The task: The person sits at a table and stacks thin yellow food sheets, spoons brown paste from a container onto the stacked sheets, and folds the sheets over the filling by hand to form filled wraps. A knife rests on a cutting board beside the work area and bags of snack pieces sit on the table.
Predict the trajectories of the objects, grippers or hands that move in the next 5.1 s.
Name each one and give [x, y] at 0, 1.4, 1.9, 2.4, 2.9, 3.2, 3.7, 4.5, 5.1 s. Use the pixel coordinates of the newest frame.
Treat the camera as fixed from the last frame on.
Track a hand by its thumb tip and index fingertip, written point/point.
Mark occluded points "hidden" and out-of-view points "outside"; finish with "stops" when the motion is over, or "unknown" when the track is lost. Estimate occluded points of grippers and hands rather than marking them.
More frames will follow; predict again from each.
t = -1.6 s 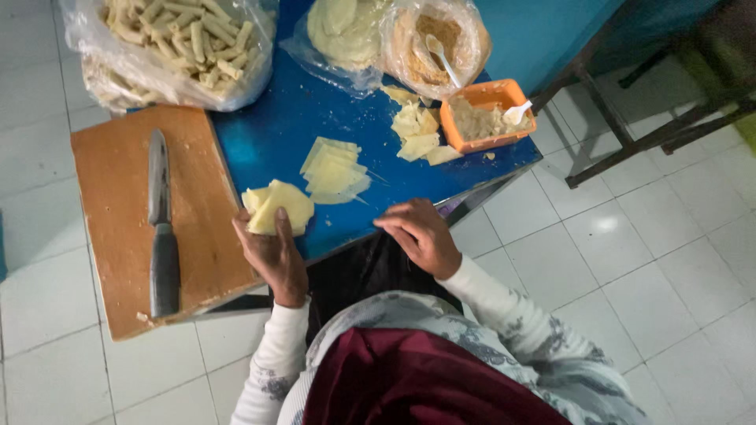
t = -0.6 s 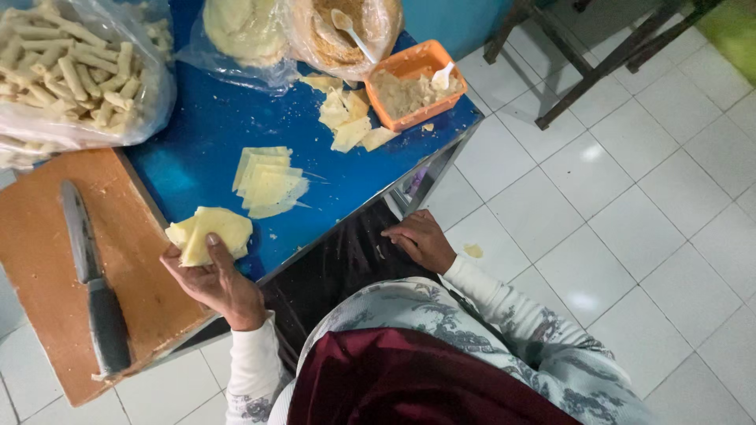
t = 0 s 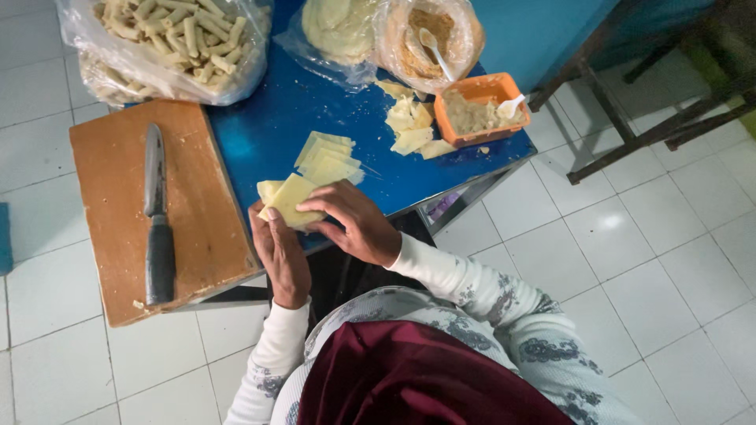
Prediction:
stack of thin yellow sheets: [289, 201] [298, 211] [299, 208] [313, 207] [290, 209] [289, 209] [286, 210] [309, 200] [302, 202]
thin yellow sheet: [295, 198] [332, 158] [341, 175] hidden hidden hidden hidden hidden hidden
thin yellow sheet: hidden hidden hidden [329, 193] [342, 181] [367, 166] [355, 144] hidden hidden
thin yellow sheet: hidden hidden hidden hidden hidden hidden hidden [312, 193] [332, 160]
left hand: [267, 213]/[279, 197] [291, 215]/[281, 206] [295, 211]/[282, 203] [314, 205]/[305, 198] [274, 210]/[274, 200] [272, 210]/[273, 201] [271, 213]/[270, 203] [279, 213]/[297, 196] [298, 200]/[287, 192]
right hand: [313, 228]/[305, 209] [344, 148]/[345, 144] [352, 194]/[345, 189] [334, 190]/[334, 188] [352, 170]/[347, 164] [366, 150]/[365, 153] [356, 137]/[366, 139] [338, 202]/[332, 187] [345, 157]/[341, 159]

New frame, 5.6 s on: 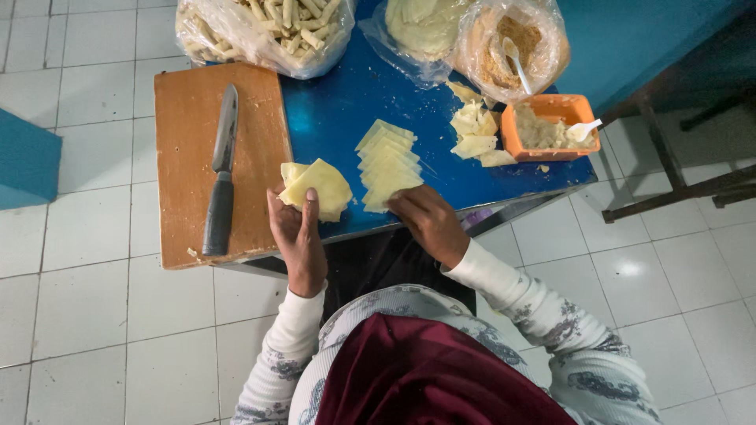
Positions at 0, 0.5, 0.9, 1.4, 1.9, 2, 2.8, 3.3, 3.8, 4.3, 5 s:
stack of thin yellow sheets: [315, 190] [340, 191] [358, 189] [361, 195] [289, 187] [279, 191] [276, 195] stops
thin yellow wrapper sheet: hidden hidden [363, 183] [368, 186] [387, 199] [386, 200] [397, 203] stops
left hand: [312, 191]/[301, 181] [329, 194]/[327, 180] [328, 193]/[348, 180] [365, 196]/[355, 182] [292, 196]/[265, 180] [281, 195]/[253, 174] [274, 203]/[248, 184] [286, 207]/[264, 184] [344, 224]/[337, 199] [370, 232]/[368, 203] [383, 229]/[377, 195]
right hand: [394, 212]/[390, 203] [401, 173]/[408, 170] [377, 200]/[381, 181] [382, 192]/[380, 190] [397, 195]/[400, 188] [395, 212]/[393, 203] [480, 172]/[483, 136] [518, 171]/[535, 137] [512, 168]/[527, 137] [481, 168]/[481, 138] [432, 187]/[403, 168]

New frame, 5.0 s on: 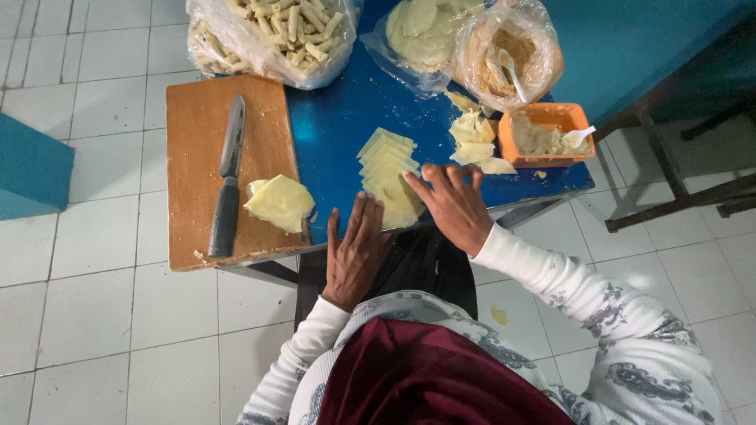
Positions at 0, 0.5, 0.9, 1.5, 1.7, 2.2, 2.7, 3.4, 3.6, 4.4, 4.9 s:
left hand: [385, 236]/[378, 202] [388, 232]/[380, 205] [403, 242]/[381, 211] [403, 241]/[383, 210] [402, 242]/[381, 211] [398, 240]/[382, 209] [393, 205]/[376, 166] [392, 203]/[377, 168] [393, 202]/[377, 167] [396, 192]/[377, 171] [395, 192]/[376, 171]
right hand: [432, 194]/[404, 176] [423, 202]/[385, 182] [424, 197]/[390, 170] [426, 185]/[388, 168] [432, 174]/[397, 155] [419, 191]/[377, 179] [424, 175]/[387, 156] [415, 165]/[384, 151] [428, 156]/[389, 143] [420, 136]/[373, 128] [419, 135]/[369, 127]

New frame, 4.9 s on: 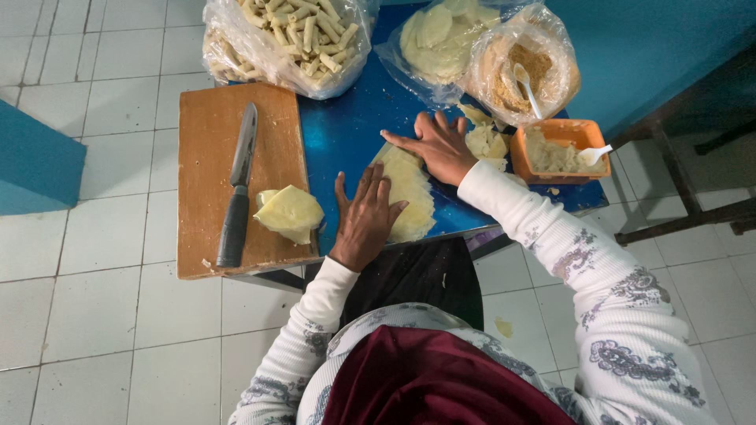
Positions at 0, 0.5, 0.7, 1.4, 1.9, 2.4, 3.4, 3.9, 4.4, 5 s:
white plastic spoon: [527, 87] [527, 87] [527, 87] [523, 86] [520, 82] [527, 83] [536, 53] [541, 35] [540, 64] [544, 78]
left hand: [404, 202]/[386, 180] [404, 201]/[386, 180] [403, 200]/[385, 179] [399, 193]/[383, 180] [395, 195]/[382, 178] [388, 204]/[382, 178] [378, 223]/[370, 199] [381, 231]/[365, 208] stops
right hand: [429, 144]/[379, 135] [434, 151]/[395, 146] [427, 148]/[389, 143] [531, 89]/[529, 88] [531, 109]/[541, 95] [541, 99]/[549, 90] [564, 62]/[564, 52] [551, 22]/[535, 29] [563, 60]/[556, 64] [574, 76]/[569, 74]

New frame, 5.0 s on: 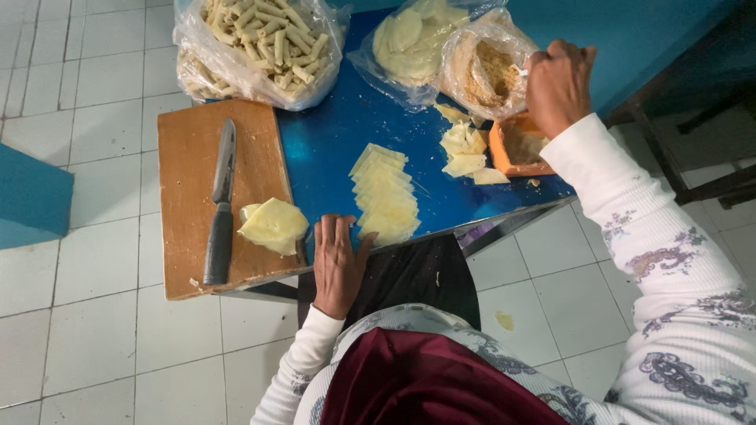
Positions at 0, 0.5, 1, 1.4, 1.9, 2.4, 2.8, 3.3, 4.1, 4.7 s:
white plastic spoon: [519, 72] [515, 68] [499, 75] [501, 91] [404, 218] [407, 223] [415, 210] [498, 78] [504, 90] [504, 90]
left hand: [372, 236]/[352, 219] [370, 234]/[355, 226] [362, 235]/[356, 229] [361, 231]/[357, 233] [365, 234]/[356, 225] [367, 233]/[364, 235] [363, 236]/[362, 225] [369, 234]/[367, 233] [367, 242]/[362, 237] [372, 238]/[369, 235]
right hand: [548, 68]/[543, 66] [536, 89]/[538, 87] [514, 87]/[513, 86] [517, 102]/[515, 94] [430, 221]/[426, 216] [445, 229]/[427, 219] [454, 214]/[437, 205] [510, 82]/[507, 79] [421, 223]/[424, 218] [413, 232]/[405, 212]

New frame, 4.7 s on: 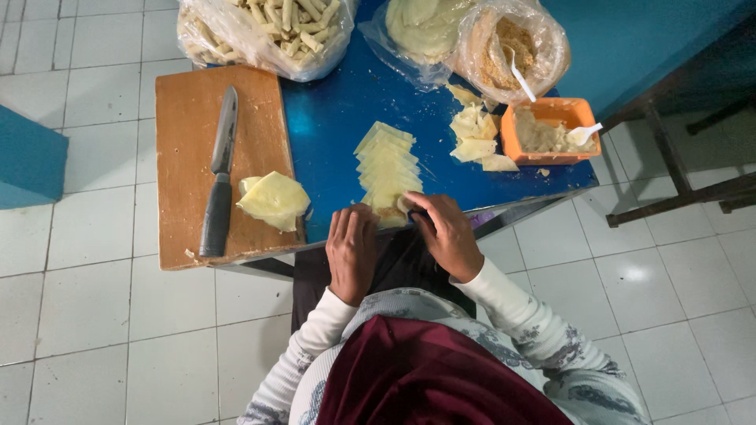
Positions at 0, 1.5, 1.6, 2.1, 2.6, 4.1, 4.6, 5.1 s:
white plastic spoon: [520, 74] [520, 74] [520, 74] [520, 74] [520, 74] hidden [518, 72] [517, 54]
left hand: [372, 220]/[370, 217] [391, 213]/[389, 204] [390, 207]/[386, 205] [380, 201]/[383, 199] [384, 205]/[385, 190] [407, 234]/[405, 200] [404, 235]/[403, 201] [400, 235]/[400, 203]
right hand: [414, 216]/[408, 195] [400, 210]/[399, 199] [399, 212]/[400, 201] [399, 201]/[398, 193] [408, 203]/[399, 190] outside [521, 88]/[534, 78] [529, 71]/[528, 66]

